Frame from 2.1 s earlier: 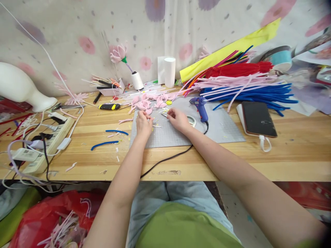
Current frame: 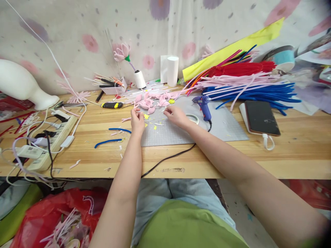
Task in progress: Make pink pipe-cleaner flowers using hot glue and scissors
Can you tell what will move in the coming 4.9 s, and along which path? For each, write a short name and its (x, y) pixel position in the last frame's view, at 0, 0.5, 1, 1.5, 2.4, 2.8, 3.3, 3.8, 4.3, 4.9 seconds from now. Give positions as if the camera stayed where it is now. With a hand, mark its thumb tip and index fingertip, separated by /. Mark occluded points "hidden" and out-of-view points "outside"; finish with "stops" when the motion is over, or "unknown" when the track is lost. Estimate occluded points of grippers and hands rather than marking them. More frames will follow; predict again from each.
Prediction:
thin pink pipe-cleaner stem: (136, 107) (144, 114) (137, 108) (147, 115) (144, 112) (133, 111) (132, 112) (132, 112) (135, 109) (154, 117)
left hand: (143, 111)/(140, 111) (142, 110)/(140, 111) (138, 107)/(140, 111) (142, 107)/(143, 110) (147, 110)/(145, 112) (128, 108)/(128, 112) (125, 109)/(127, 112) (123, 111)/(123, 114) (142, 112)/(141, 114) (156, 120)/(155, 115)
right hand: (165, 112)/(164, 115) (152, 119)/(147, 115) (160, 116)/(156, 112) (151, 120)/(151, 115) (153, 120)/(156, 112) (147, 120)/(144, 113) (139, 121)/(135, 115) (158, 107)/(160, 100) (161, 110)/(161, 107) (155, 116)/(157, 112)

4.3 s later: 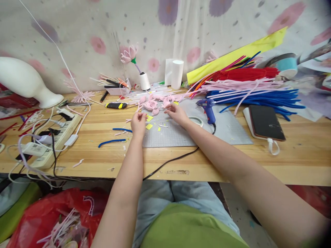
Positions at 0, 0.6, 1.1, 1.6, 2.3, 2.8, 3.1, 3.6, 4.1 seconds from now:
blue hot glue gun: (207, 107) (207, 107) (207, 107) (207, 107) (209, 98) (186, 115) stops
thin pink pipe-cleaner stem: (139, 110) (158, 118) (139, 111) (151, 118) (159, 118) (161, 118) stops
left hand: (146, 113)/(145, 115) (160, 121)/(159, 117) (146, 114)/(145, 114) (152, 114)/(151, 116) (161, 117)/(161, 120) (162, 117)/(162, 120) stops
right hand: (165, 112)/(165, 109) (159, 118)/(162, 113) (162, 114)/(165, 111) unknown

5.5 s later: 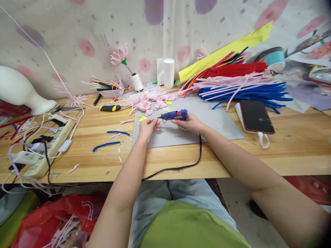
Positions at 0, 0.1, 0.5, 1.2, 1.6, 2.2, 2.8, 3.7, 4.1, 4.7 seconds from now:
blue hot glue gun: (175, 115) (175, 115) (178, 113) (196, 102) stops
thin pink pipe-cleaner stem: (156, 118) (156, 119) (156, 119) (132, 109) (132, 110) (131, 112) (131, 112) (132, 112) (146, 115) (156, 118)
small yellow fabric piece: hidden hidden hidden hidden hidden hidden hidden (145, 115) (157, 115) (160, 118)
left hand: (158, 118)/(157, 121) (158, 118)/(158, 121) (158, 119)/(157, 121) (131, 113)/(133, 113) (130, 112)/(132, 114) (126, 113)/(129, 114) (125, 113)/(128, 115) (131, 112)/(133, 115) (147, 112)/(147, 116) (157, 116)/(157, 120)
right hand: (171, 121)/(172, 121) (171, 121)/(172, 121) (174, 118)/(176, 119) (191, 109)/(198, 104) (177, 119)/(185, 120) (144, 117)/(141, 116) (143, 117)/(138, 115) (144, 116)/(145, 112) (157, 113)/(161, 108) (161, 118)/(167, 114)

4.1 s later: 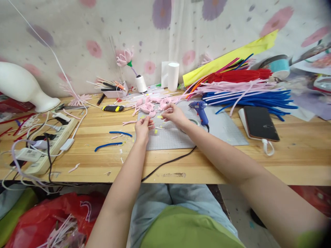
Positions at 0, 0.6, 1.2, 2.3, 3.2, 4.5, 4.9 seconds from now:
thin pink pipe-cleaner stem: (149, 116) (160, 121) stops
small yellow fabric piece: (160, 117) (163, 121) stops
left hand: (150, 114)/(150, 118) (161, 118)/(160, 122) (161, 118)/(161, 122) (160, 117)/(161, 121) (164, 120)/(163, 122) stops
right hand: (160, 115)/(164, 110) (164, 120)/(170, 117) (164, 120)/(170, 117) (164, 120)/(170, 116) (166, 123)/(169, 117) (162, 121)/(166, 115) (162, 121)/(167, 116)

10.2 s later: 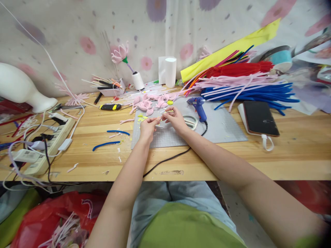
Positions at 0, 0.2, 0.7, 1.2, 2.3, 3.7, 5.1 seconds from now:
blue hot glue gun: (198, 105) (198, 105) (198, 105) (198, 105) (198, 105) (197, 104) (178, 116)
right hand: (162, 113)/(166, 111) (161, 116)/(165, 112) (158, 122)/(162, 114) (158, 121)/(163, 113) (161, 118)/(169, 112) (191, 109)/(195, 110) (173, 122)/(177, 123)

